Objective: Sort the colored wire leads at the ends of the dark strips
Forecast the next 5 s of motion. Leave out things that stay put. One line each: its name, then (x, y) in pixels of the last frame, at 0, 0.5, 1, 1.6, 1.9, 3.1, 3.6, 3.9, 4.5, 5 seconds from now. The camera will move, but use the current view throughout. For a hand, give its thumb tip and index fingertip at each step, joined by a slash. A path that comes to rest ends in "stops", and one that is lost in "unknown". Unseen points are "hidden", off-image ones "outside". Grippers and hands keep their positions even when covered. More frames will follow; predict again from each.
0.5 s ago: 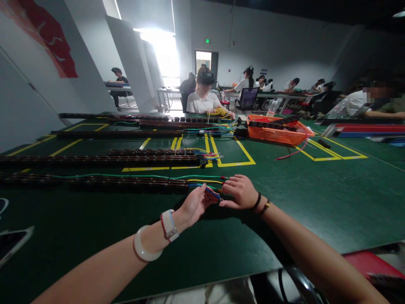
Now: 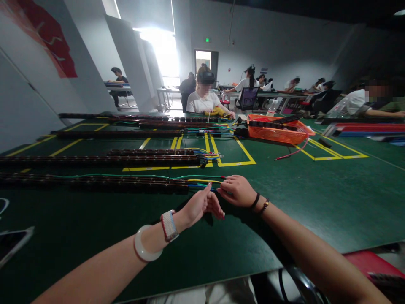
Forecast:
yellow wire lead: (206, 181) (206, 181) (206, 181) (206, 181) (206, 181) (206, 181) (203, 181) (203, 181) (200, 182) (198, 184)
left hand: (212, 185)/(221, 208) (223, 196)/(223, 223) (224, 196)/(223, 223) (226, 198)/(223, 225) (228, 201)/(223, 227) (229, 201)/(225, 227) (229, 200)/(223, 227) (229, 200)/(225, 226) (213, 185)/(221, 188) (211, 185)/(215, 185)
right hand: (219, 192)/(224, 195) (216, 207)/(221, 205) (218, 211)/(220, 198) (217, 185)/(215, 182) (208, 189)/(206, 172) (206, 191)/(210, 189) (208, 191)/(208, 181) (209, 193)/(216, 190) (213, 186)/(219, 189) (213, 195)/(207, 186)

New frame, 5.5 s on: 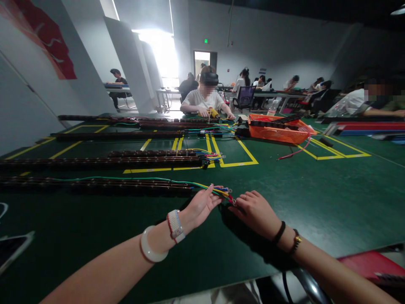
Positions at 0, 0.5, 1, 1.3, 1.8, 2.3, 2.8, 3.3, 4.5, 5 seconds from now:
yellow wire lead: (213, 189) (214, 190) (214, 191) (214, 191) (213, 191) (215, 187) (208, 182) stops
right hand: (231, 209)/(238, 211) (225, 211)/(233, 217) (226, 173)/(231, 176) (223, 173)/(230, 177) (231, 195)/(234, 187) (226, 196)/(227, 190) (223, 184)/(232, 187) (227, 191)/(231, 186) (221, 190)/(229, 196) (224, 190)/(231, 193)

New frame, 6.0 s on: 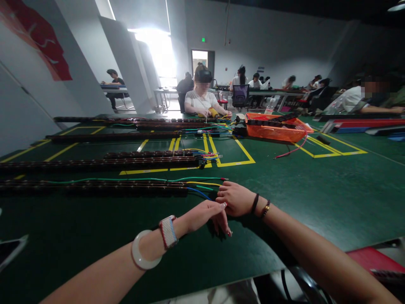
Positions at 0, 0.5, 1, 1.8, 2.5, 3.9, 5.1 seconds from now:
left hand: (227, 203)/(229, 229) (227, 204)/(228, 229) (227, 206)/(228, 229) (227, 206)/(228, 229) (228, 207)/(227, 228) (219, 191)/(227, 198) (207, 183)/(217, 182)
right hand: (220, 209)/(223, 207) (227, 183)/(229, 185) (225, 179)/(228, 180) (210, 197)/(215, 189) (208, 198)/(210, 193) (212, 190)/(211, 190) (212, 188)/(211, 196)

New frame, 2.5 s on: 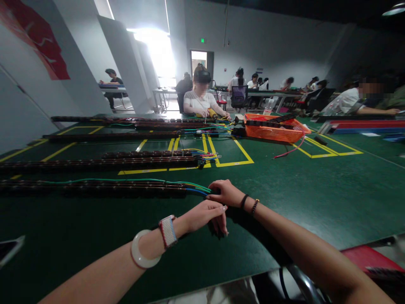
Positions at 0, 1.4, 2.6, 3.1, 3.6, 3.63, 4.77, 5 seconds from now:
bunch of colored wire leads: (201, 188) (202, 187) (208, 190) (209, 188) (207, 188) (207, 188) (211, 189) (212, 190)
yellow wire lead: (199, 187) hidden (206, 188) (209, 187) (206, 188) (206, 188) stops
left hand: (227, 206)/(226, 227) (218, 191)/(226, 198) (205, 183)/(216, 182) (206, 183)/(215, 184) (207, 182)/(217, 183) (207, 182)/(217, 183) (207, 183)/(216, 185) (207, 185)/(214, 185)
right hand: (207, 198)/(209, 192) (211, 190)/(210, 189) (211, 187)/(210, 196) (210, 193)/(206, 193) (214, 192)/(212, 190) (215, 191)/(212, 190) (220, 192)/(227, 194) (220, 185)/(228, 190)

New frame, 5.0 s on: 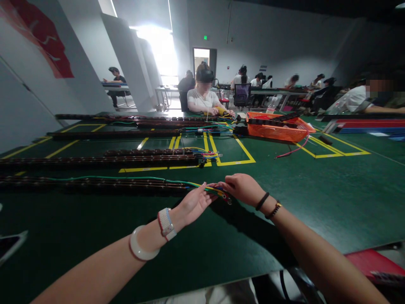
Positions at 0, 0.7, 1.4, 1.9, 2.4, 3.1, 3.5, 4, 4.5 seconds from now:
right hand: (220, 185)/(229, 190) (219, 193)/(221, 193) (225, 209)/(238, 219) (222, 212)/(233, 225) (227, 176)/(231, 187) (224, 175)/(229, 181) (223, 181)/(230, 184) (221, 205)/(230, 199) (221, 182)/(230, 185)

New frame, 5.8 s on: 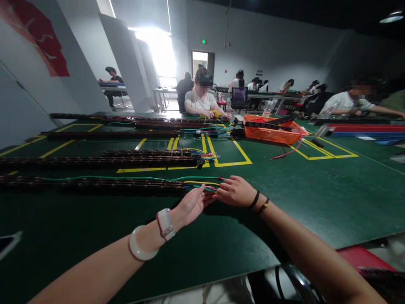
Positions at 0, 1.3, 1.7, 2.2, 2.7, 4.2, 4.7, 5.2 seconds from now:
bunch of colored wire leads: (206, 189) (207, 191) (201, 187) (201, 188) (203, 188) (197, 185) stops
left hand: (207, 185)/(215, 188) (207, 186)/(212, 191) (216, 192)/(223, 208) (221, 200)/(224, 222) (222, 199)/(224, 221) (219, 194)/(226, 208) (220, 196)/(227, 209) (217, 193)/(225, 204)
right hand: (217, 197)/(220, 194) (214, 204)/(220, 198) (217, 193)/(223, 196) (216, 203)/(221, 205) (218, 181)/(221, 174) (206, 189)/(206, 189) (204, 188)/(210, 197) (207, 190)/(208, 192)

